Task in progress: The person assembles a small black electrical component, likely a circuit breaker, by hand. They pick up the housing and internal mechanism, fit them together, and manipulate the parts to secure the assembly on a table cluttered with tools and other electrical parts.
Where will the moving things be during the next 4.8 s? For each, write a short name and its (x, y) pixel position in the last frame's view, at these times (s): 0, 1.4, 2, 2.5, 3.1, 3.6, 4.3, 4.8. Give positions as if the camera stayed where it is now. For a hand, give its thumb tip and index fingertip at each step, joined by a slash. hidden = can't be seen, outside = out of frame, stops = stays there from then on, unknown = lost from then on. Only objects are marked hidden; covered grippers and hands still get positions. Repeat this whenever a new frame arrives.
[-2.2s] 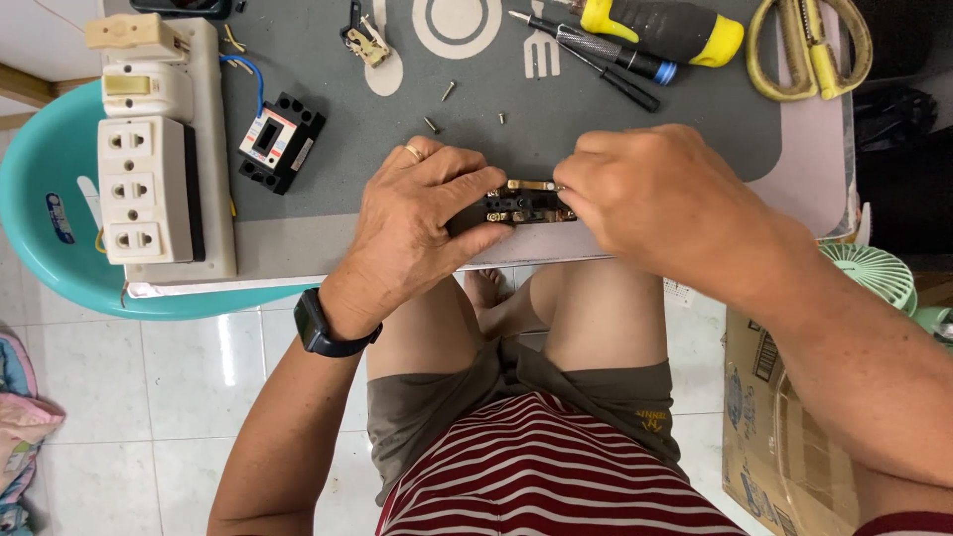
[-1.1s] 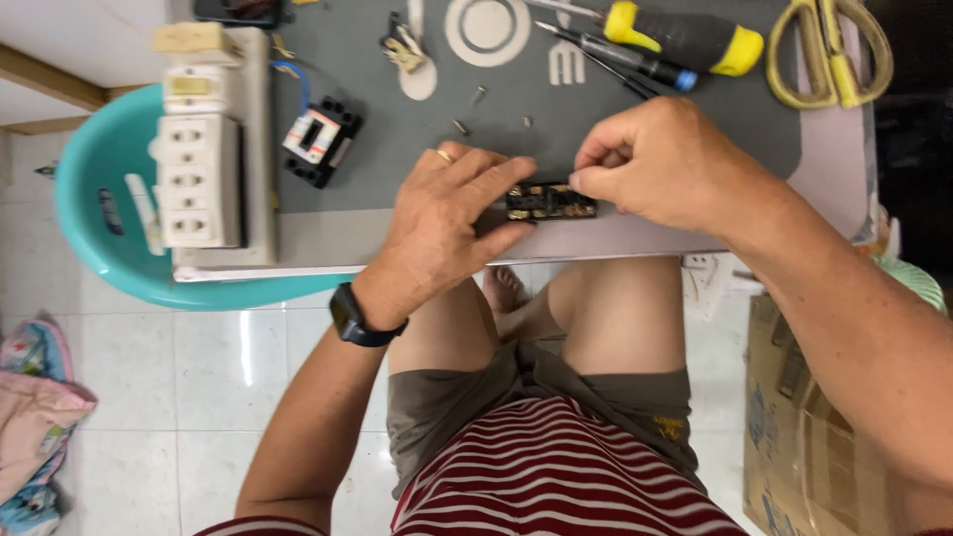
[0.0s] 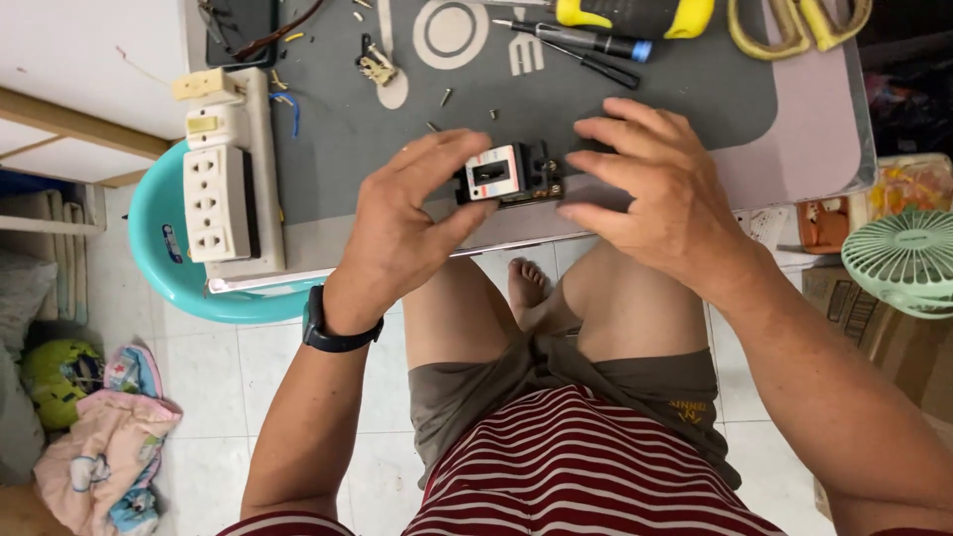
black breaker base with brass contacts: (529, 183) (525, 189) (523, 199) (522, 257) (507, 254) (498, 239) (530, 240) (543, 245)
black breaker cover with white label: (496, 173) (517, 177) (519, 183) (515, 236) (503, 234) (495, 227) (516, 222) (524, 229)
left hand: (491, 204)/(485, 141) (506, 210)/(504, 158) (523, 214)/(508, 148) (511, 265)/(507, 211) (518, 260)/(523, 203) (526, 234)/(526, 189) (536, 276)/(514, 193) (544, 274)/(486, 196)
right hand: (566, 207)/(574, 160) (553, 194)/(547, 147) (552, 218)/(540, 147) (526, 258)/(540, 210) (518, 262)/(567, 225) (532, 216)/(559, 227) (543, 251)/(563, 216) (531, 252)/(536, 209)

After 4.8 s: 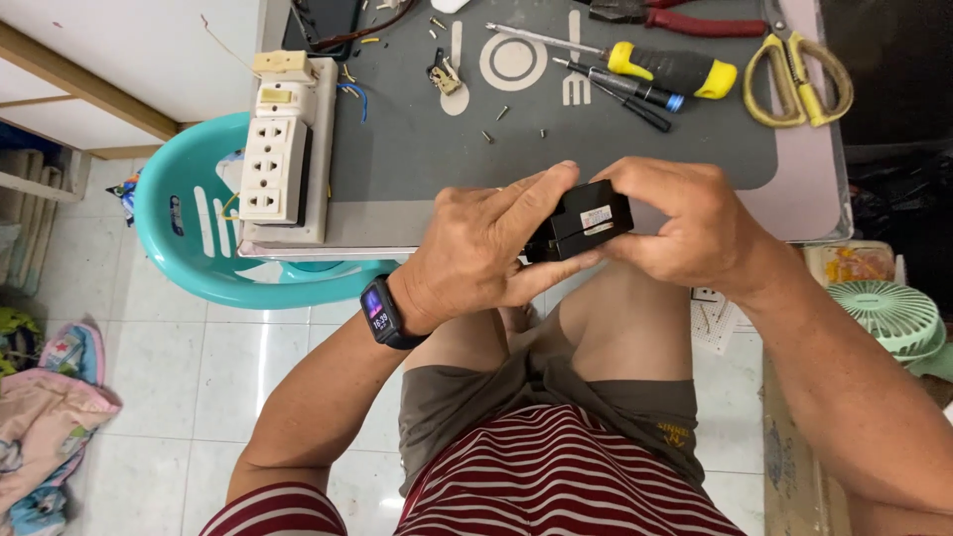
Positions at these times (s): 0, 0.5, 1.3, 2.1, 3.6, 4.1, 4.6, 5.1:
black breaker base with brass contacts: (584, 238) (567, 276) (548, 246) (570, 250) (565, 202) (534, 152) (539, 183) (541, 202)
black breaker cover with white label: (584, 211) (566, 250) (555, 217) (570, 217) (561, 178) (528, 132) (537, 162) (542, 174)
left hand: (594, 255)/(569, 171) (604, 306)/(618, 210) (530, 265)/(550, 164) (562, 268)/(481, 234) (545, 153)/(518, 221) (506, 113)/(494, 190) (529, 197)/(487, 184) (521, 206)/(512, 154)
right hand: (579, 238)/(592, 200) (565, 258)/(565, 223) (544, 247)/(620, 247) (575, 252)/(636, 234) (580, 150)/(624, 182) (544, 94)/(576, 125) (564, 191)/(582, 149) (565, 205)/(575, 165)

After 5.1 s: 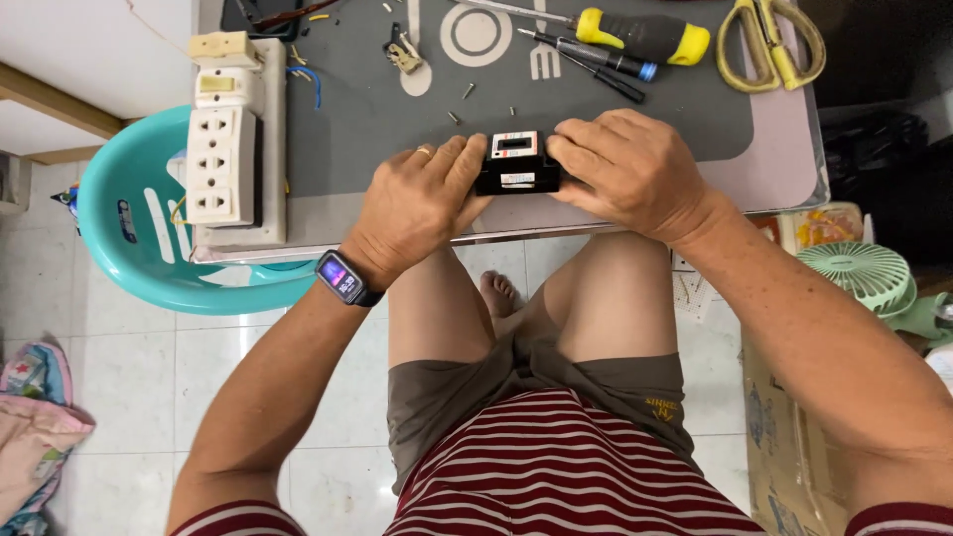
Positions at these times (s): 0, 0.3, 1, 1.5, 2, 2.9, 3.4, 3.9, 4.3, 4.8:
black breaker base with brass contacts: (517, 185) (524, 178) (532, 178) stops
black breaker cover with white label: (515, 155) (524, 153) (528, 164) (524, 120) (390, 129) stops
left hand: (496, 190)/(483, 136) (484, 170)/(490, 126) (532, 187)/(547, 119) (519, 135)/(511, 64) (398, 140)/(386, 98) (505, 195)/(498, 131) (504, 194)/(499, 135) (515, 193)/(507, 139) (526, 199)/(530, 163) (523, 195)/(523, 159)
right hand: (542, 187)/(549, 144) (540, 185)/(557, 133) (560, 186)/(566, 151) (558, 185)/(566, 154) (565, 177)/(564, 139) (564, 171)/(563, 137) (580, 143)/(575, 132) (569, 157)/(568, 139) (557, 175)/(560, 142) (556, 177)/(559, 144)

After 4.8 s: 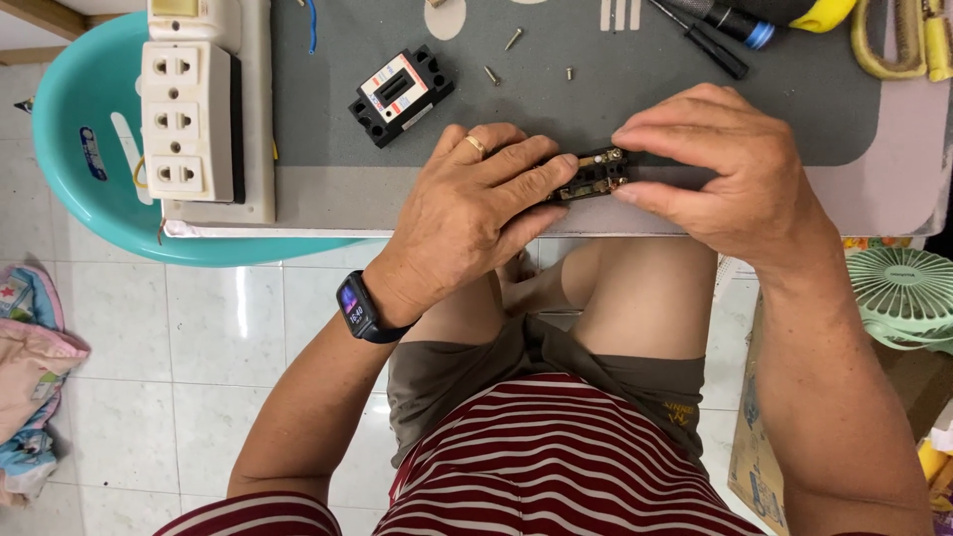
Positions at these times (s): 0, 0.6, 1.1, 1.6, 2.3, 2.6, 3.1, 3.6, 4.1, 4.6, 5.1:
black breaker base with brass contacts: (581, 176) (586, 175) (583, 175) (594, 161) (592, 175) (589, 171) (608, 183) stops
metal switch mechanism with black lever: outside outside outside outside outside outside outside outside outside outside (579, 110)
left hand: (566, 203)/(572, 159) (570, 205)/(578, 163) (553, 198)/(564, 140) (608, 224)/(567, 144) (544, 184)/(594, 92) (562, 191)/(557, 110) (497, 185)/(495, 129) outside outside outside (572, 126)/(566, 61)
right hand: (609, 179)/(621, 140) (608, 180)/(621, 137) (610, 180)/(623, 133) (619, 210)/(648, 182) (626, 201)/(637, 153) (656, 175)/(634, 121) (723, 125)/(716, 77) (759, 103)/(731, 99) (762, 96)/(736, 85) (763, 102)/(738, 93) (620, 173)/(611, 121)

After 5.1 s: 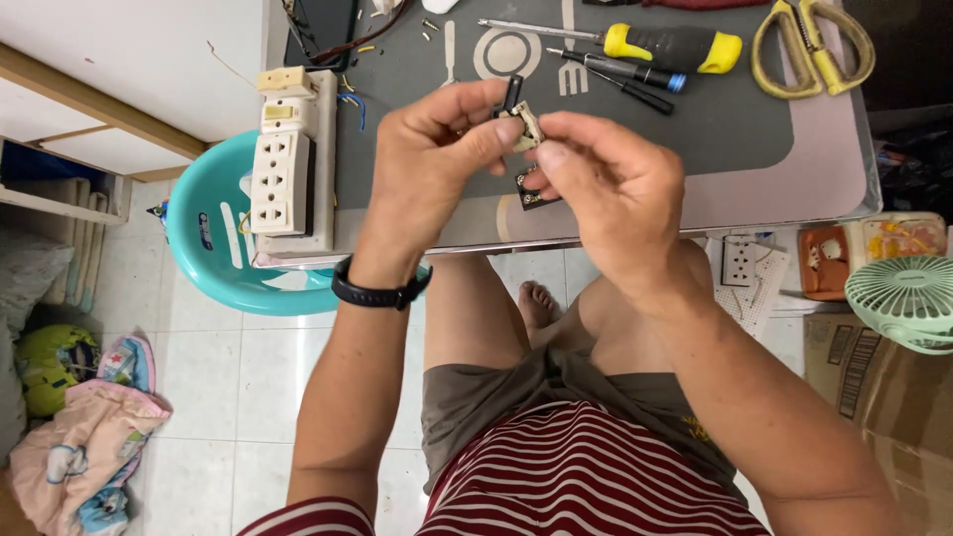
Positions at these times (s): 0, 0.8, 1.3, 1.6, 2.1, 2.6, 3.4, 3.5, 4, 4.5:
metal switch mechanism with black lever: (518, 119) (527, 165) (534, 166) (544, 196) (546, 207) (547, 195) (521, 202) (518, 212) (502, 306) (522, 382)
left hand: (516, 130)/(507, 93) (525, 187)/(518, 114) (538, 183)/(524, 167) (546, 215)/(546, 177) (548, 238)/(551, 186) (522, 203)/(540, 177) (499, 212)/(505, 179) (496, 222)/(499, 192) (482, 306)/(489, 283) (506, 361)/(530, 342)
right hand: (546, 151)/(539, 123) (559, 167)/(538, 157) (554, 201)/(530, 156) (560, 196)/(560, 171) (552, 208)/(558, 190) (557, 216)/(532, 207) (543, 224)/(516, 207) (541, 234)/(513, 209) (515, 330)/(506, 302) (527, 404)/(538, 404)

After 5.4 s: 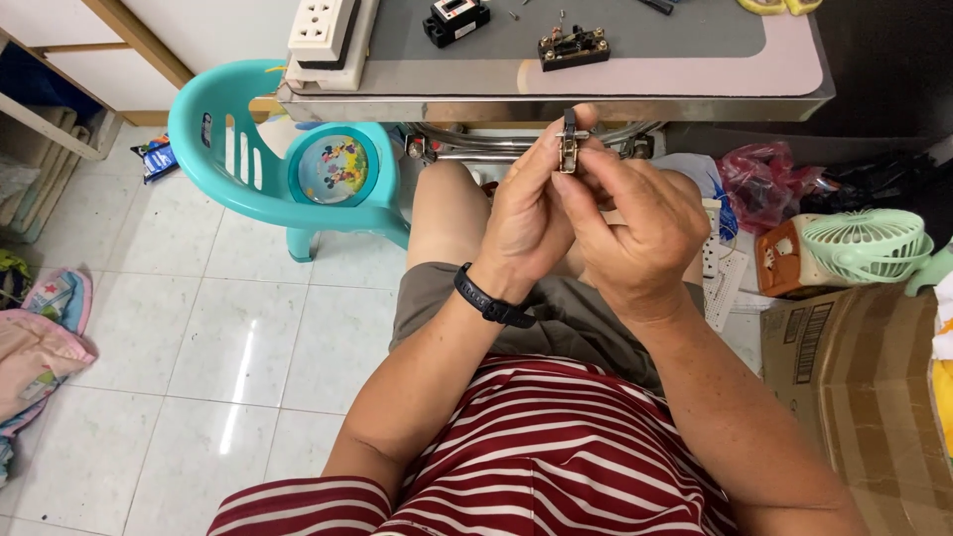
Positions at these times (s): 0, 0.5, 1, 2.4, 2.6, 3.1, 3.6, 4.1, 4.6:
metal switch mechanism with black lever: (569, 146) (578, 150) (577, 148) (569, 161) (569, 164) (570, 161) (574, 170) (584, 176) (584, 138)
left hand: (555, 137)/(588, 114) (567, 148)/(594, 112) (563, 147)/(585, 116) (555, 151)/(567, 101) (554, 155)/(565, 105) (544, 161)/(545, 111) (525, 160)/(560, 131) (553, 189)/(577, 153) (549, 120)/(560, 92)
right hand: (564, 160)/(581, 155) (575, 165)/(592, 163) (569, 167)/(592, 153) (560, 179)/(580, 168) (562, 180)/(580, 170) (582, 184)/(584, 171) (596, 190)/(582, 172) (596, 193)/(589, 164) (604, 152)/(591, 142)

